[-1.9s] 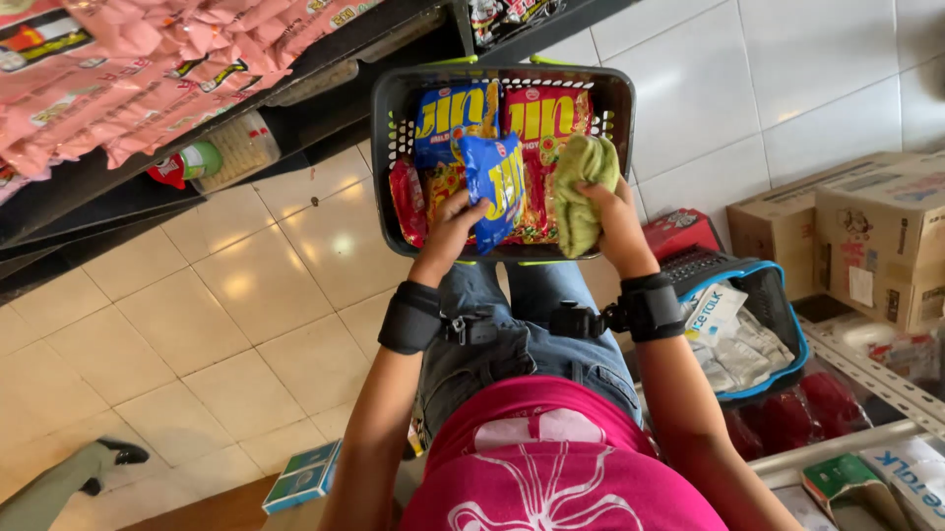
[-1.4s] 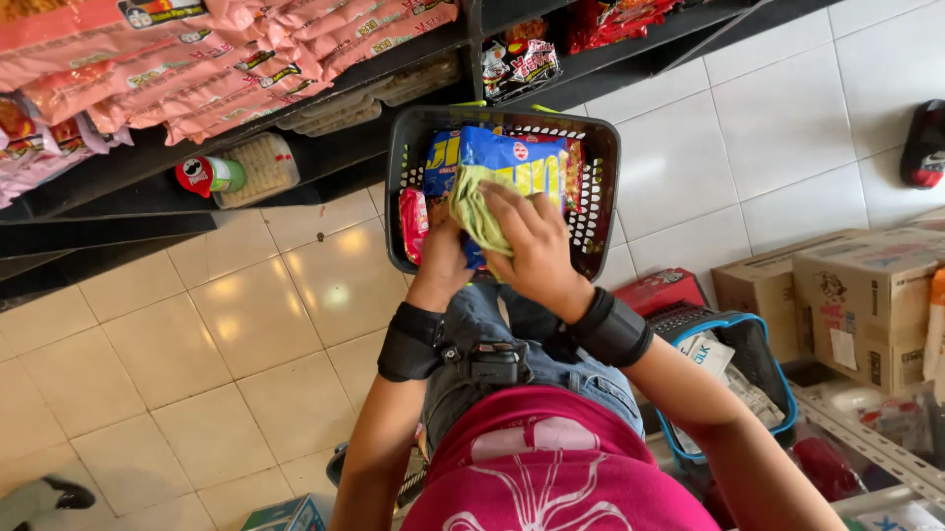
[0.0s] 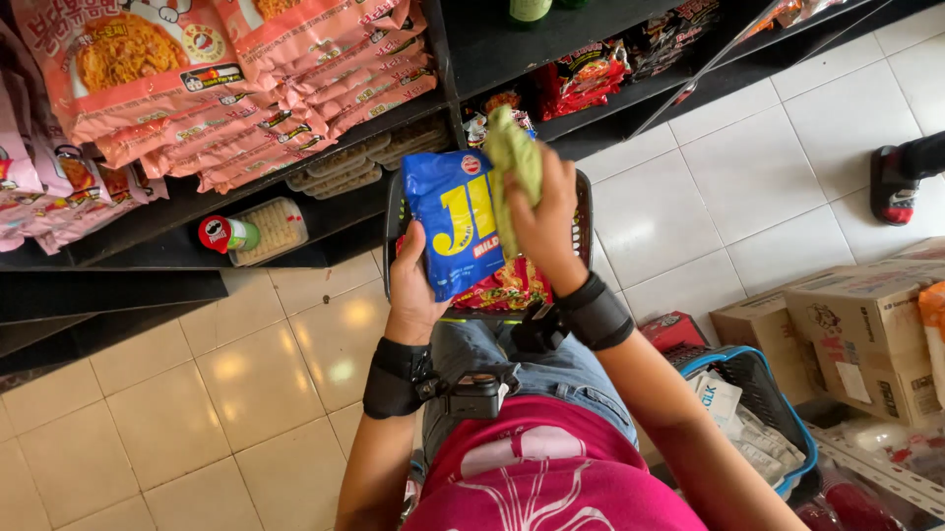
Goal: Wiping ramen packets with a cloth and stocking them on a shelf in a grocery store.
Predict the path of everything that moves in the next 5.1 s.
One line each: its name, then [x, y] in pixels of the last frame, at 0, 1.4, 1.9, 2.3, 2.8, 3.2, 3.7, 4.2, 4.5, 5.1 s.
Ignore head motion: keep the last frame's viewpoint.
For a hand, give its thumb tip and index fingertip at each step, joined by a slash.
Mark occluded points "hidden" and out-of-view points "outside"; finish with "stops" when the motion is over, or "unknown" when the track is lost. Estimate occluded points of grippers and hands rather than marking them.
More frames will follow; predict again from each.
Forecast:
green cloth: [512, 165] [563, 207] [552, 227] [570, 202] [547, 218] [505, 239] [514, 218] [483, 195] [530, 179] [455, 248]
blue Jin ramen packet: [458, 218] [491, 203] [488, 237] [506, 231] [484, 236] [473, 197] [457, 210] [459, 233] [478, 231] [432, 216]
left hand: [414, 221]/[451, 196] [437, 222]/[431, 206] [472, 214]/[474, 215] [499, 225]/[499, 222] [466, 215]/[462, 214] [445, 219]/[463, 222] [452, 232]/[464, 225] [453, 247]/[465, 229] [456, 255]/[473, 237] [451, 249]/[461, 228]
right hand: [512, 180]/[526, 148] [557, 238]/[550, 177] [555, 252]/[540, 203] [566, 239]/[556, 180] [546, 247]/[537, 191] [516, 252]/[513, 224] [497, 243]/[516, 181] [494, 206]/[484, 171] [530, 181]/[528, 156] [462, 299]/[459, 211]

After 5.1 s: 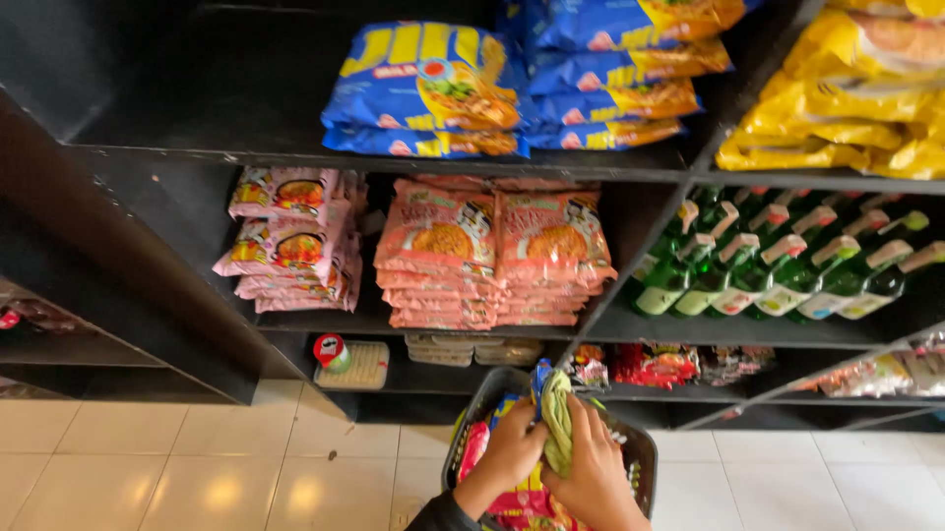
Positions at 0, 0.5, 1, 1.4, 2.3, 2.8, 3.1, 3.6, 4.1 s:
green cloth: [557, 419] [610, 363] [554, 264] outside [512, 26] [537, 72] [560, 90] [556, 134] [557, 129]
blue Jin ramen packet: [540, 386] [501, 357] [382, 214] [365, 1] [405, 32] [419, 26] [391, 7] outside outside
short stack of blue Jin ramen packets: [428, 91] [428, 91] [428, 91] [428, 91] [453, 115] [451, 102] [413, 79] [405, 58] [422, 61]
left hand: [544, 420]/[555, 406] [443, 376]/[433, 371] [326, 282]/[346, 269] [347, 75]/[324, 93] [420, 140]/[475, 48] [428, 76]/[472, 22] [373, 82]/[430, 3] [363, 71]/outside [388, 72]/outside
right hand: [546, 467]/[571, 390] [571, 390]/[607, 342] [495, 268]/[571, 210] [481, 28]/outside [482, 45]/outside [498, 94]/[537, 28] [522, 113]/[564, 52] [512, 151]/[561, 89] [509, 158]/[559, 94]

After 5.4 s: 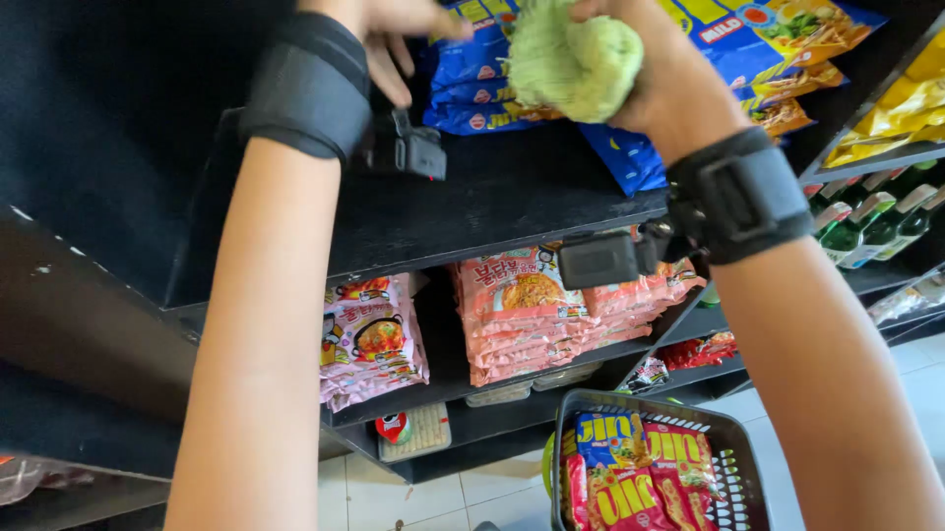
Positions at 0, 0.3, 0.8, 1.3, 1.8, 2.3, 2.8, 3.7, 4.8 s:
green cloth: [573, 59] [530, 89] [539, 76] [602, 106] [653, 345] [615, 368] [635, 403] [602, 379] [658, 421]
blue Jin ramen packet: [487, 37] [491, 49] [488, 40] [428, 66] hidden hidden hidden hidden hidden
blue Jin ramen packet: [608, 438] [608, 438] [608, 438] [608, 438] [608, 438] [608, 438] [608, 438] [608, 438] [628, 340]
short stack of blue Jin ramen packets: [480, 106] [481, 124] [483, 126] [437, 95] hidden hidden hidden hidden hidden
left hand: [450, 26]/[434, 28] [481, 107]/[445, 125] [500, 129]/[451, 119] [492, 199]/[470, 168] [492, 462]/[477, 444] [542, 432]/[538, 429] [573, 422]/[575, 432] [557, 416]/[539, 409] [562, 407]/[562, 408]
right hand: [579, 15]/[535, 18] [538, 53]/[501, 64] [545, 45]/[506, 54] [593, 68]/[545, 79] [666, 351]/[610, 312] [618, 364]/[590, 351] [650, 409]/[626, 397] [615, 409]/[606, 379] [664, 426]/[631, 406]

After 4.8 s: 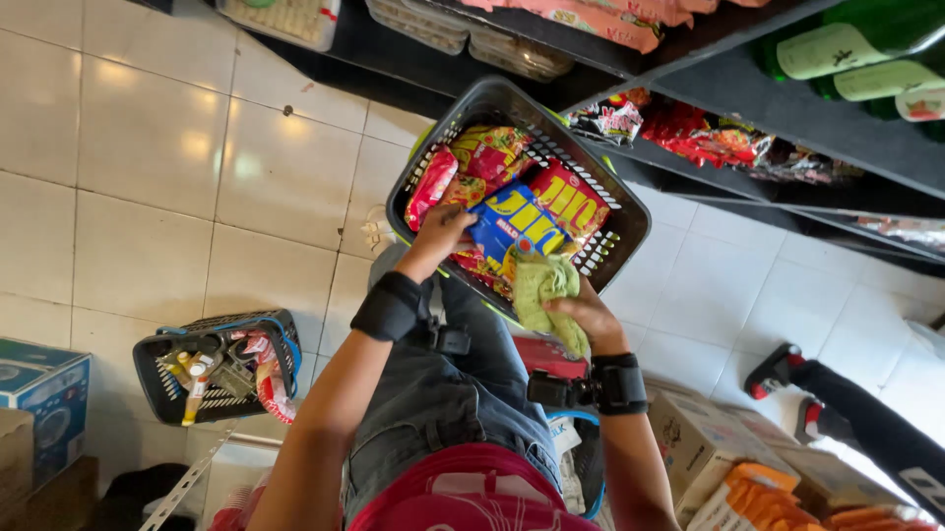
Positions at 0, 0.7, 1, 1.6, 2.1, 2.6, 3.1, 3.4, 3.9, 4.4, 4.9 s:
green cloth: [546, 295] [549, 244] [490, 212] [563, 256] [704, 238] [562, 305] [567, 280] [557, 295] [643, 228] [690, 231] [621, 297]
blue Jin ramen packet: [517, 229] outside hidden hidden hidden hidden hidden hidden hidden hidden hidden
left hand: [473, 214]/[475, 214] [349, 203]/[397, 177] [404, 206]/[449, 191] [490, 205]/[531, 203] [543, 234]/[593, 230] [516, 186]/[593, 199] [469, 175]/[548, 163] [433, 165]/[511, 150] [380, 162]/[450, 128] [444, 187]/[455, 143] [627, 361]/[579, 168]
right hand: [546, 304]/[537, 264] [557, 243]/[558, 205] [482, 240]/[504, 183] [551, 275]/[579, 234] [675, 250]/[712, 224] [541, 328]/[569, 295] [551, 301]/[574, 272] [543, 306]/[567, 280] [693, 190]/[631, 149] [667, 237]/[680, 163] [578, 298]/[643, 286]

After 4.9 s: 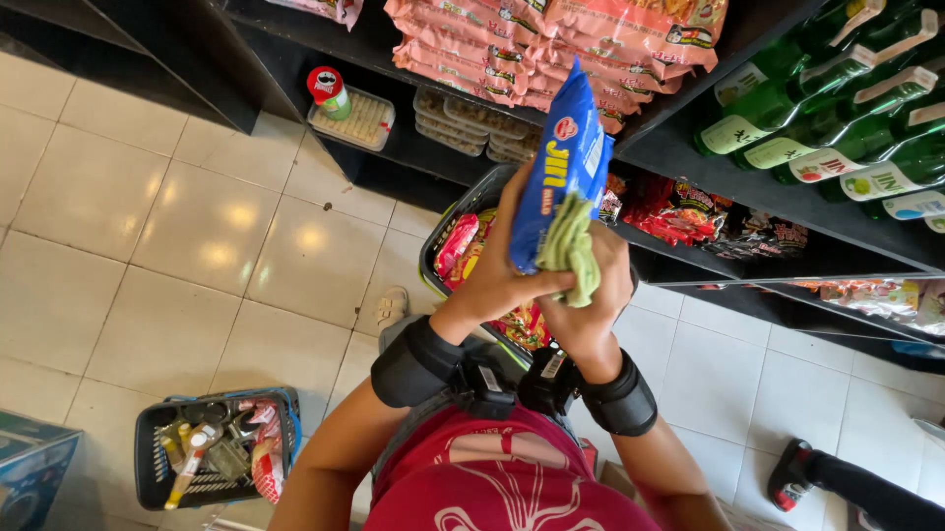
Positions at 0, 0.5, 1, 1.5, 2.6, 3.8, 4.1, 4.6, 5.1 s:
green cloth: [570, 248] [515, 288] [612, 247] [604, 243] [566, 236] [565, 231] [569, 232] [576, 233] [577, 233]
blue Jin ramen packet: [561, 170] [571, 192] [549, 204] [547, 208] [555, 192] [543, 209] stops
left hand: [573, 278]/[534, 164] [513, 243]/[524, 185] [493, 245]/[519, 185] [488, 246]/[524, 194] [528, 250]/[526, 183] [505, 218]/[504, 215] [507, 217]/[521, 206] [512, 219]/[528, 203] [513, 221]/[529, 202]
right hand: [542, 259]/[580, 229] [514, 301]/[526, 280] [587, 264]/[624, 213] [584, 257]/[619, 209] [536, 263]/[576, 212] [531, 264]/[580, 210] [533, 263]/[582, 210] [538, 263]/[583, 210] [541, 258]/[584, 206]

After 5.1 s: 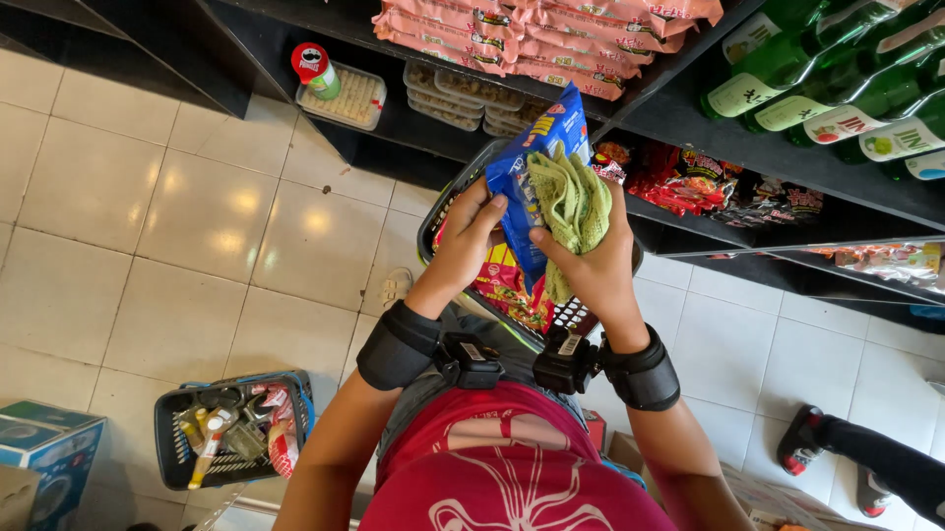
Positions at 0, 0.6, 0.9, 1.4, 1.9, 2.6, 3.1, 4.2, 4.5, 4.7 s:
green cloth: [569, 207] [568, 208] [568, 209] [580, 205] [576, 202] [520, 272] [559, 197] [518, 188] [503, 163] [549, 159]
blue Jin ramen packet: [533, 177] [532, 179] [531, 180] [528, 180] [528, 192] [519, 160] [531, 214] [484, 153] [453, 138] [469, 127]
left hand: [501, 197]/[518, 176] [501, 200]/[518, 179] [500, 200]/[517, 179] [498, 198]/[513, 180] [501, 205]/[515, 187] [475, 190]/[491, 168] [497, 218]/[511, 196] [479, 186]/[479, 165] [443, 153]/[430, 144] [391, 109]/[379, 91]
right hand: [532, 234]/[575, 177] [531, 234]/[574, 179] [531, 235]/[573, 182] [551, 227]/[600, 172] [564, 213]/[589, 176] [534, 299]/[519, 260] [554, 223]/[574, 182] [469, 234]/[499, 193] [470, 192]/[483, 172] [515, 158]/[525, 150]

